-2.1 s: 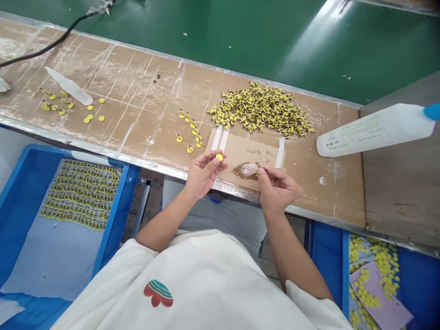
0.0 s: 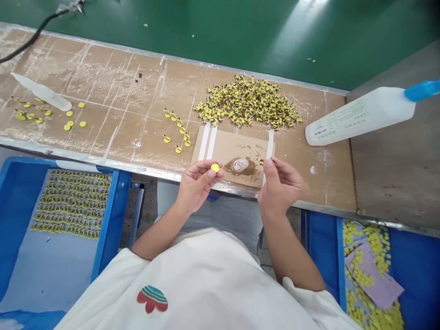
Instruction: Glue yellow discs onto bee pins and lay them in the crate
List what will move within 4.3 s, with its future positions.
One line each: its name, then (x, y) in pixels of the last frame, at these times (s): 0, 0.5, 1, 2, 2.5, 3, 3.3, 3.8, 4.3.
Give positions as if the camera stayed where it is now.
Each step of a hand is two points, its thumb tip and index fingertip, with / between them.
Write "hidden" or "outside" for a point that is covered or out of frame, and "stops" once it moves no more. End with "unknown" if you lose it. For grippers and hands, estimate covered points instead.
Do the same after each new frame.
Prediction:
yellow disc: (215, 168) (213, 167) (213, 168) (226, 174) (228, 177) (230, 180) stops
yellow and black bee pin: (262, 162) (247, 161) (245, 162) (252, 175) (254, 174) (257, 174) (259, 174) (264, 169) (263, 170)
left hand: (215, 171)/(214, 162) (213, 171)/(212, 163) (214, 171)/(212, 163) (226, 176)/(227, 168) (227, 181)/(230, 171) (229, 182)/(231, 172) stops
right hand: (266, 161)/(271, 159) (250, 163)/(254, 160) (249, 162)/(252, 161) (256, 172)/(264, 170) (258, 166)/(255, 167) (260, 167)/(258, 167) (262, 169)/(261, 167) (268, 165)/(265, 165) (269, 165)/(265, 166)

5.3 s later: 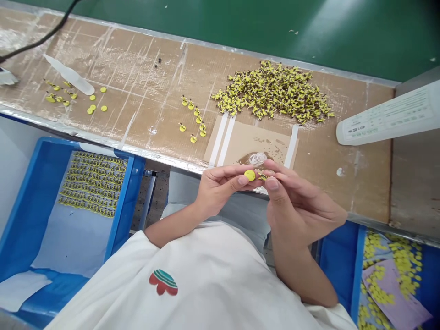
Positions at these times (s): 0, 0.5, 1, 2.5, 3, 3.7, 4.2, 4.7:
yellow and black bee pin: (261, 177) (256, 176) (254, 176) (250, 175) (250, 171) (262, 173) (255, 171) (254, 169)
left hand: (249, 177)/(253, 167) (248, 178)/(253, 167) (248, 177)/(252, 167) (249, 182)/(249, 167) (248, 176)/(245, 163) (256, 186)/(268, 166) (249, 182)/(250, 167) (250, 181)/(257, 167)
right hand: (268, 182)/(284, 179) (261, 181)/(273, 175) (258, 181)/(270, 175) (253, 180)/(262, 173) (252, 174)/(263, 168) (264, 175)/(278, 172) (256, 171)/(271, 167) (257, 168)/(269, 164)

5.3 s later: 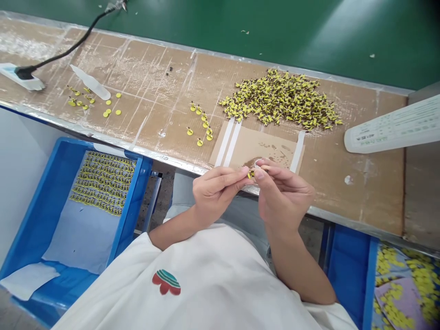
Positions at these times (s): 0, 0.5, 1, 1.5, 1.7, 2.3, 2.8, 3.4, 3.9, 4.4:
yellow disc: (251, 174) (253, 177) (255, 177) (256, 179) (256, 179) (256, 181) (256, 182) (254, 182) (255, 189) (252, 194)
yellow and black bee pin: (253, 173) (255, 176) (257, 176) (259, 178) (260, 178) (260, 180) (260, 181) (259, 182) (263, 192) (259, 195)
left hand: (249, 184)/(254, 171) (249, 186)/(257, 176) (253, 188)/(262, 176) (255, 190)/(262, 175) (256, 190)/(263, 175) (259, 192)/(261, 177) (262, 193)/(262, 179) (257, 195)/(250, 172) (258, 204)/(255, 176) (255, 205)/(258, 189)
right hand: (254, 172)/(265, 168) (256, 175)/(266, 171) (260, 176)/(270, 172) (261, 176)/(268, 174) (262, 175)/(268, 174) (262, 178)/(272, 176) (263, 179)/(272, 177) (261, 182)/(275, 179) (262, 201)/(276, 196) (260, 200)/(269, 198)

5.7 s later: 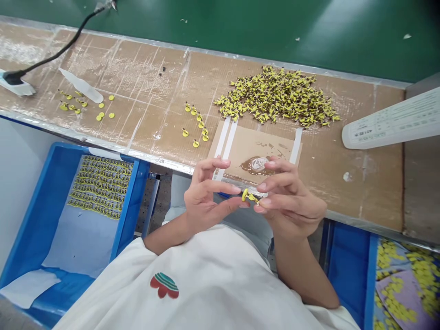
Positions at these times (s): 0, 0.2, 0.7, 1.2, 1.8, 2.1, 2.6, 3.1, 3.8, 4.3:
yellow disc: (245, 194) (244, 195) (242, 197) (229, 179) (199, 160) (190, 160) (191, 159) stops
yellow and black bee pin: (252, 198) (252, 199) (250, 197) (236, 178) hidden hidden hidden hidden (193, 155) (193, 155)
left hand: (246, 206)/(236, 192) (247, 214)/(238, 189) (244, 204)/(243, 194) (233, 188)/(226, 176) (159, 171)/(156, 155) (143, 179)/(135, 168) (145, 176)/(137, 168) (143, 177)/(138, 168) (141, 165)/(141, 161) (161, 161)/(158, 157)
right hand: (252, 205)/(258, 207) (253, 208)/(259, 210) (249, 205)/(256, 204) (237, 176)/(240, 173) (197, 163)/(198, 161) (186, 162)/(187, 161) (188, 160)/(189, 159) (187, 160)/(191, 159) (318, 169)/(274, 164) (356, 174)/(345, 181)

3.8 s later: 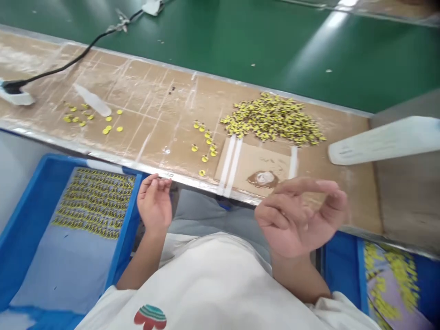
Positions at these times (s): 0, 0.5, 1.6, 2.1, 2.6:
left hand: (158, 180)/(156, 176) (178, 176)/(174, 172) (182, 170)/(178, 167) (185, 171)/(181, 167) (187, 172)/(185, 167)
right hand: (332, 187)/(301, 184) (362, 191)/(360, 199) (304, 165)/(299, 164) unknown

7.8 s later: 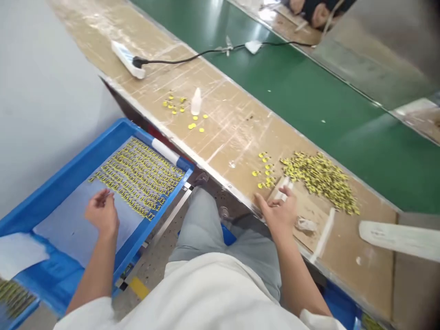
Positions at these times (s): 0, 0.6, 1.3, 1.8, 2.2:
bee pin with yellow disc: (260, 185) (264, 176) (246, 215) (216, 220) (216, 220)
left hand: (113, 193)/(108, 189) (211, 208)/(216, 203) (257, 221)/(254, 208) (128, 199)/(128, 196) (88, 189)/(86, 190)

